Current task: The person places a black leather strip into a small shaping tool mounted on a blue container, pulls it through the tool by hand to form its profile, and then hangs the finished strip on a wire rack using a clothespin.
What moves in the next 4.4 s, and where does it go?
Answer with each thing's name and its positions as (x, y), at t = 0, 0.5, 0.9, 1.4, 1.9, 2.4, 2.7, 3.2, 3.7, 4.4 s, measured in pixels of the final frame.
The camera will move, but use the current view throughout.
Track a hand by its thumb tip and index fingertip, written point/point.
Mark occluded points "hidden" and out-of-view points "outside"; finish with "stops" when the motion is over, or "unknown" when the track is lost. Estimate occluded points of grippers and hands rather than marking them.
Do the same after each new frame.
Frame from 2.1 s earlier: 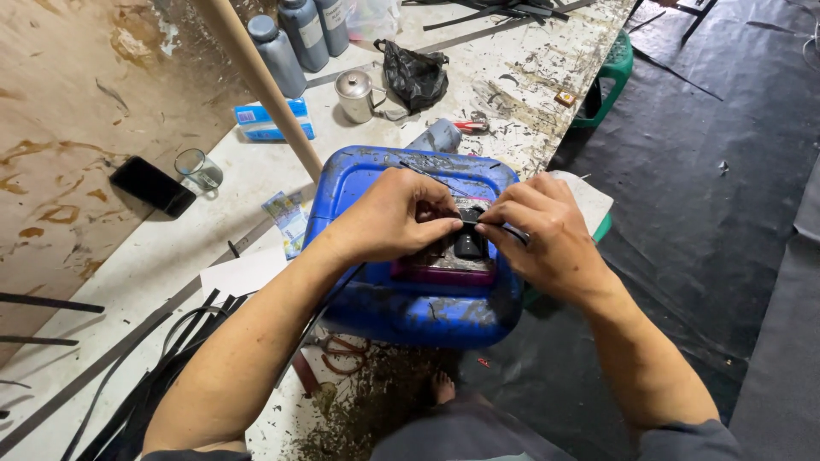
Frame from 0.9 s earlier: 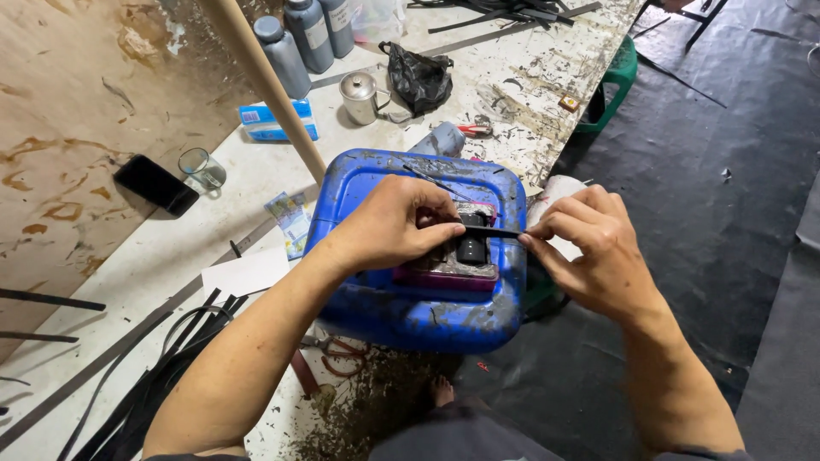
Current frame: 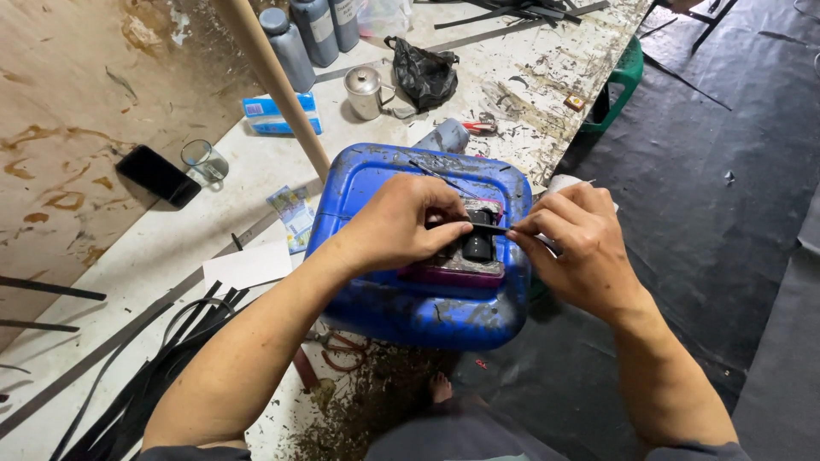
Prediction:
black leather strip: (488, 229) (510, 232) (529, 231) (548, 231) (557, 231) (560, 228) (560, 230) (569, 230) (562, 296) outside
left hand: (465, 226)/(467, 221) (476, 226)/(476, 233) (486, 236)/(489, 233) (504, 224)/(505, 229) (525, 227)/(527, 227) (523, 225)/(531, 225) (522, 228)/(529, 223) (532, 227)/(537, 222) (576, 328)/(559, 317) outside
right hand: (514, 228)/(523, 237) (537, 229)/(549, 239) (559, 230)/(579, 237) (579, 225)/(607, 240) (585, 231)/(624, 247) (582, 232)/(623, 254) (585, 234)/(622, 257) (605, 232)/(634, 272) (590, 329)/(599, 327) outside

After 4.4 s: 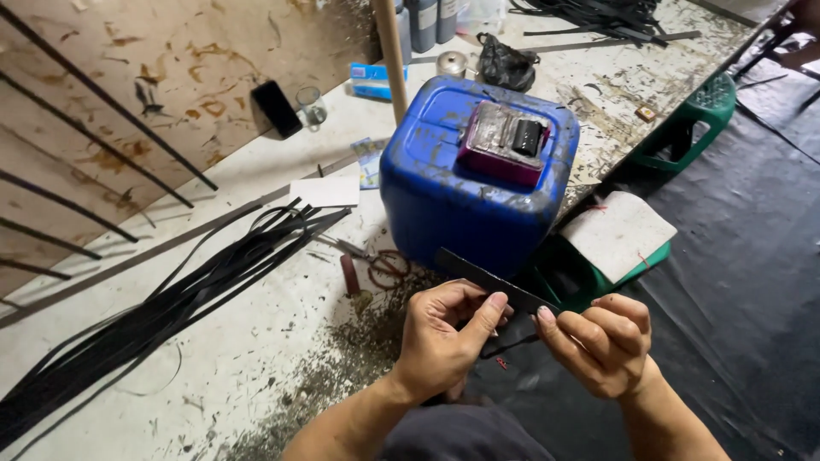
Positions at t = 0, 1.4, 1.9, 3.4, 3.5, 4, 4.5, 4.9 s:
black leather strip: (506, 291) outside outside outside outside outside outside outside
left hand: (505, 298)/(502, 313) outside outside outside outside outside outside outside
right hand: (544, 319)/(540, 315) (440, 453)/outside outside outside outside outside outside outside

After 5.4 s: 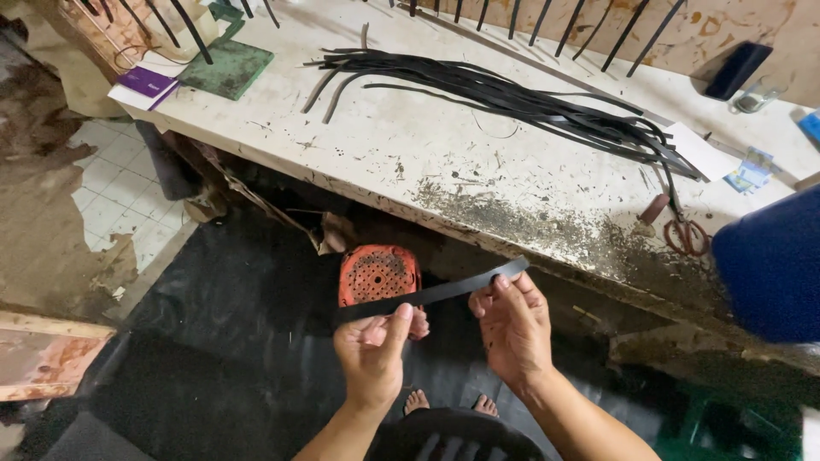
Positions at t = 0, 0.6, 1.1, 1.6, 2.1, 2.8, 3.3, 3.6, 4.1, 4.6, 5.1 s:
black leather strip: (433, 293) (427, 279) (413, 272) (406, 253) (375, 219) (340, 157) (318, 104) (303, 87) (280, 51) outside outside
left hand: (408, 309)/(413, 337) (392, 295)/(379, 335) (373, 294)/(370, 313) (339, 290)/(348, 316) (322, 258)/(327, 250) (304, 185)/(312, 196) (280, 127)/(289, 144) (260, 117)/(267, 129) (234, 112)/(249, 122) (183, 37)/(218, 61) outside
right hand: (500, 281)/(497, 285) (485, 268)/(480, 273) (459, 263)/(457, 271) (496, 222)/(501, 225) (459, 179)/(467, 185) (397, 132)/(409, 139) (375, 79)/(392, 85) (356, 56)/(371, 63) outside/(335, 4) outside outside

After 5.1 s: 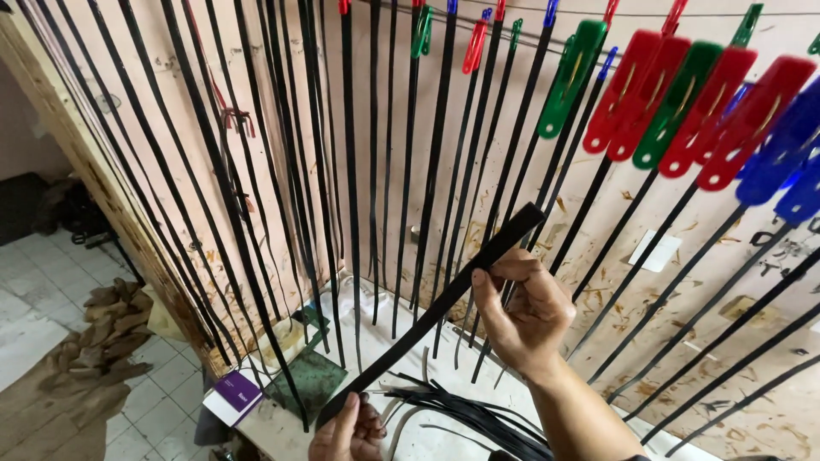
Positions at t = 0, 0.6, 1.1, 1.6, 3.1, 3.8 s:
black leather strip: (407, 341) (421, 279) (405, 261) (382, 221) (391, 185) (396, 182)
green plastic clothespin: (422, 32) (422, 32) (422, 32) (406, 23) outside outside
left hand: (354, 393)/(368, 402) (435, 227)/(418, 225) (403, 168)/(403, 174) (389, 116)/(391, 120) (404, 62)/(409, 67) (395, 88)/(399, 72)
right hand: (480, 277)/(489, 292) (433, 229)/(438, 251) (476, 126)/(477, 131) (407, 25)/(412, 2) outside outside

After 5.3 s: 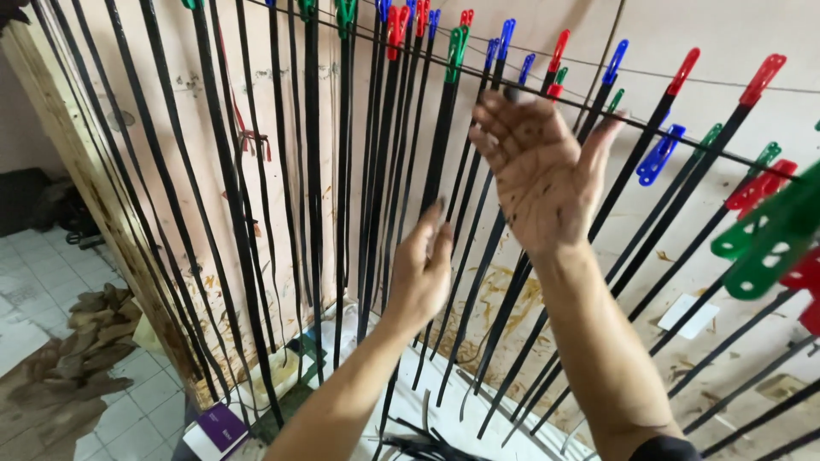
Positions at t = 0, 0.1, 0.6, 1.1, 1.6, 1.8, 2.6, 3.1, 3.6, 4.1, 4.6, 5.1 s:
left hand: (446, 229)/(442, 191) (458, 256)/(461, 217) (496, 368)/(511, 387) outside/(577, 441) outside outside outside outside outside outside outside outside
right hand: (618, 126)/(522, 108) (631, 166)/(522, 141) (610, 383)/(500, 331) outside/(590, 405) outside outside outside outside outside outside outside outside

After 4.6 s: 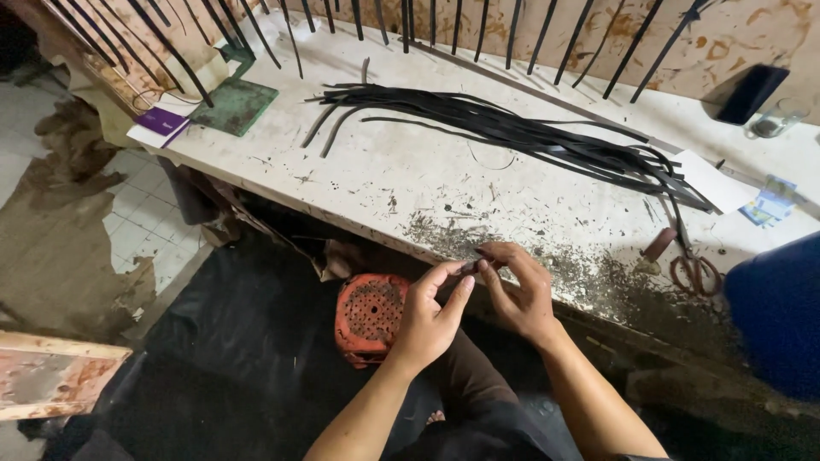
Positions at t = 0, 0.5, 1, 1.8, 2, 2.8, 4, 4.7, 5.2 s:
black leather strip: hidden hidden hidden hidden hidden hidden (657, 148) (813, 115) outside
left hand: (476, 279)/(476, 264) (472, 284)/(472, 268) (493, 285)/(496, 272) (514, 291)/(517, 277) (529, 290)/(531, 276) (637, 197)/(629, 213) (648, 142)/(645, 131) outside outside
right hand: (481, 263)/(480, 258) (478, 261)/(477, 258) (505, 270)/(503, 264) (511, 282)/(510, 275) (523, 281)/(523, 275) (637, 192)/(635, 205) (640, 150)/(646, 146) (763, 158)/(769, 169) (764, 191)/(770, 206)

